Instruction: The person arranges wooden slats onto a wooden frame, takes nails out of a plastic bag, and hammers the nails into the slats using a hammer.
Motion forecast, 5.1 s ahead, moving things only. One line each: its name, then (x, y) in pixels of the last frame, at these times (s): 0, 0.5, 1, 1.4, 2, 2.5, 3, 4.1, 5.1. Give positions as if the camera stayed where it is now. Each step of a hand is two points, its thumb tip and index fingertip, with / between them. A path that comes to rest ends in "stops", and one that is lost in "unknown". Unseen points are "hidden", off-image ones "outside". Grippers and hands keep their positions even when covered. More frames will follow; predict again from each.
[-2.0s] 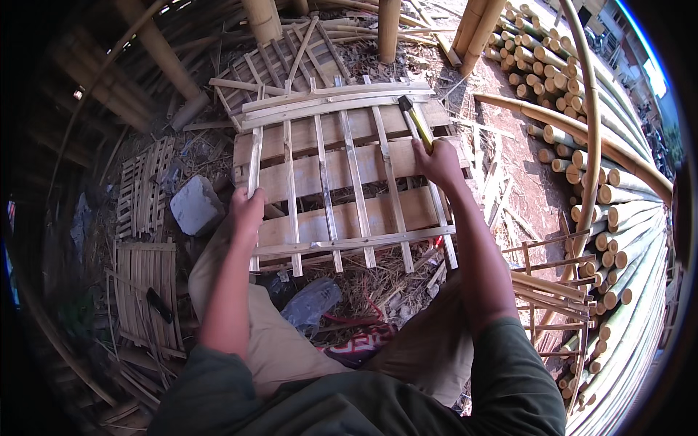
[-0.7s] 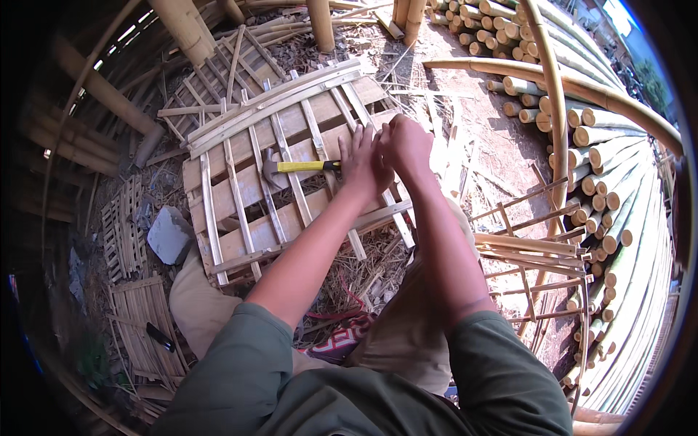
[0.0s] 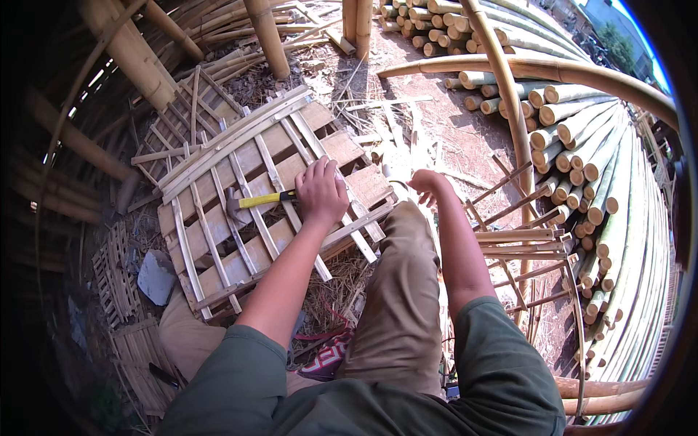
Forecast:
flat bamboo slat: hidden hidden hidden (427, 127) (185, 168) (242, 170) (221, 175) (221, 158) (212, 160)
left hand: (337, 178)/(333, 163) (339, 178)/(338, 164) (338, 178)/(338, 163) (341, 172)/(335, 151) (211, 230)/(206, 221) (195, 228)/(172, 213) (178, 207)/(165, 197) (176, 208)/(168, 199) (196, 232)/(179, 225)
right hand: (402, 185)/(412, 191) (409, 196)/(418, 205) (418, 209)/(421, 215) (432, 157)/(433, 159) (301, 159)/(298, 141) (330, 149)/(350, 130) (333, 130)/(347, 124) (320, 124)/(331, 106) (307, 199)/(308, 187)

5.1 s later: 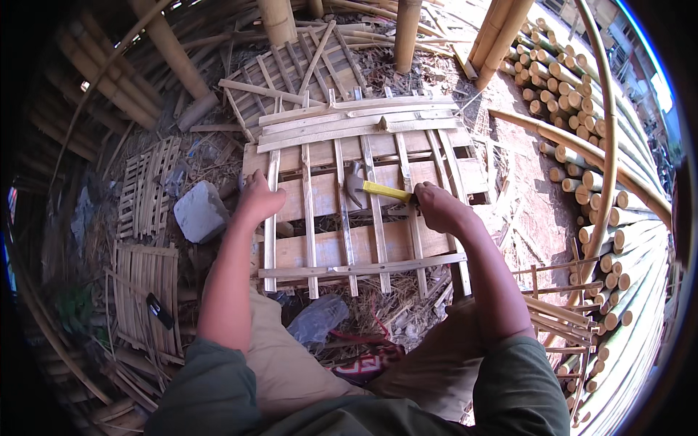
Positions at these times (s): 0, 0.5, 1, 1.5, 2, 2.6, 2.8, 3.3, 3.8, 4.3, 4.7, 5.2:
yellow and black claw hammer: (405, 196) (453, 179) (452, 180) (463, 173) (456, 179) (454, 158) (446, 162) (465, 159) (471, 167) (460, 175) (454, 172) (455, 176)
slatted wooden frame: (360, 191) (358, 190) (359, 192) (360, 193) (356, 188) (347, 184) (350, 181) (365, 174) (377, 166) stops
left hand: (279, 190)/(257, 174) (276, 192)/(267, 191) (267, 170)/(278, 179) (262, 173)/(276, 186) (257, 173)/(272, 185) (249, 185)/(266, 193) (259, 191)/(276, 196) (271, 203)/(289, 206) (318, 218)/(336, 220) (336, 219)/(335, 243) (251, 171)/(246, 169) (269, 165)/(263, 171)
right hand: (414, 208)/(418, 197) (445, 194)/(461, 196) (450, 201)/(462, 199) (456, 188)/(472, 190) (452, 196)/(466, 194) (442, 177)/(457, 180) (438, 176)/(455, 181) (453, 171)/(466, 181) (455, 180)/(471, 191) (443, 191)/(468, 196) (448, 189)/(466, 193) (450, 192)/(463, 192)

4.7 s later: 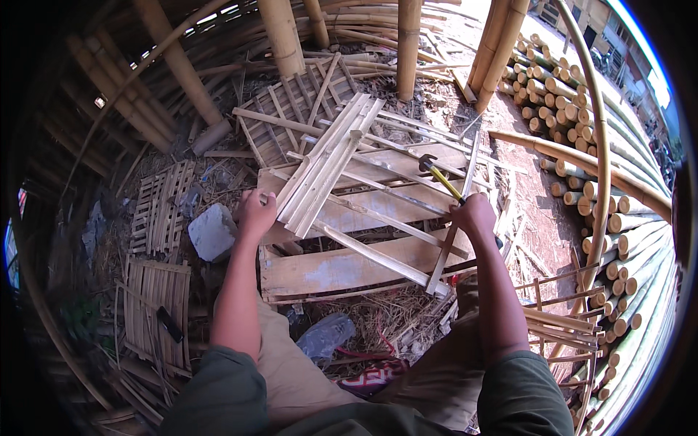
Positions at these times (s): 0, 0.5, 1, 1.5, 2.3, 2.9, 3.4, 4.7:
yellow and black claw hammer: (455, 193) (455, 196) (458, 188) (467, 188) (471, 187) (453, 170) (391, 146) (405, 120)
left hand: (268, 193)/(264, 191) (285, 188)/(279, 194) (287, 188)/(283, 198) (293, 230)/(284, 236) (355, 173)/(343, 152) (345, 198)/(324, 178) (351, 199)/(329, 178) unknown
right hand: (451, 210)/(468, 213) (453, 212)/(466, 212) (456, 203)/(463, 200) (467, 198)/(473, 198) (467, 193)/(478, 201) (443, 176)/(455, 185) (395, 150)/(389, 142) (404, 128)/(402, 123)

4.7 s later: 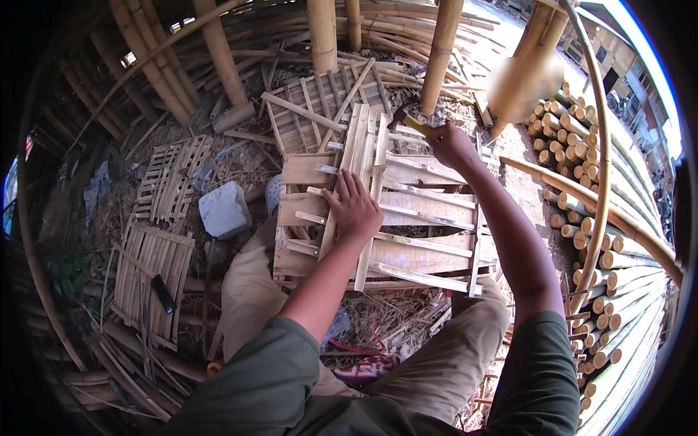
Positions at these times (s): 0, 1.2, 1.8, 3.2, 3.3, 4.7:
yellow and black claw hammer: (430, 132) (440, 187) (431, 191) (430, 187) (433, 187) (423, 138)
right hand: (430, 139)/(427, 134) (440, 201)/(442, 196) (386, 176)/(394, 174) (430, 202)/(438, 197) (432, 203)/(438, 199) (417, 151)/(422, 156)

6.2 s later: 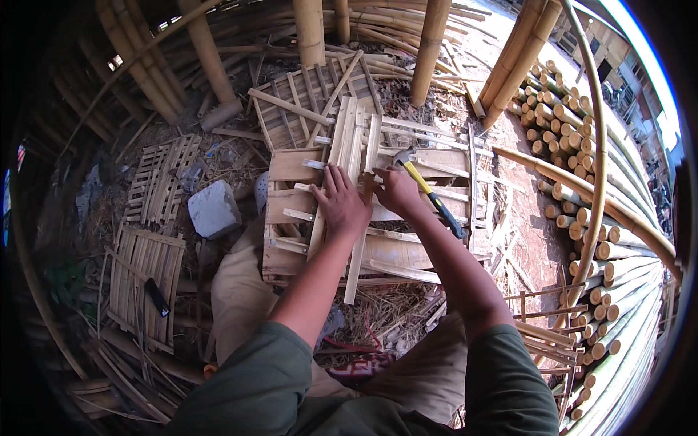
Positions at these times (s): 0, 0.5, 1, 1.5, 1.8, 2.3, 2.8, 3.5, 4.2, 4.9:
flat bamboo slat: (364, 202) (364, 202) (364, 202) (364, 202) (364, 202) (364, 202) (362, 205) (364, 205) (372, 208) (399, 195)
right hand: (372, 184)/(375, 177) (377, 176)/(381, 180) (377, 174)/(378, 181) (378, 174)/(379, 180) (378, 176)/(381, 184) (396, 234)/(402, 240) (357, 252)/(363, 244) (355, 245)/(359, 242) (369, 238)/(369, 238) (388, 218)/(386, 226)

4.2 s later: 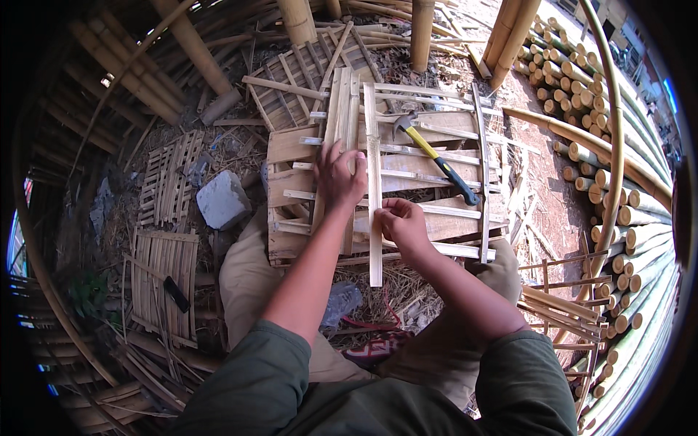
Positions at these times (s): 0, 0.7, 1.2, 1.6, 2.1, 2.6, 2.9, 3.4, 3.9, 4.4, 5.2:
flat bamboo slat: (374, 178) (400, 161) (373, 166) (368, 165) (367, 164) (367, 162) (367, 162) (366, 160) stops
right hand: (376, 210)/(377, 210) (393, 187)/(393, 196) (371, 198)/(374, 204) (370, 203)/(374, 191) (366, 205)/(372, 188) (368, 202)/(369, 187) (368, 201)/(369, 187) (369, 199)/(369, 185) (369, 198)/(368, 184) (367, 204)/(367, 188) (445, 176)/(457, 166)

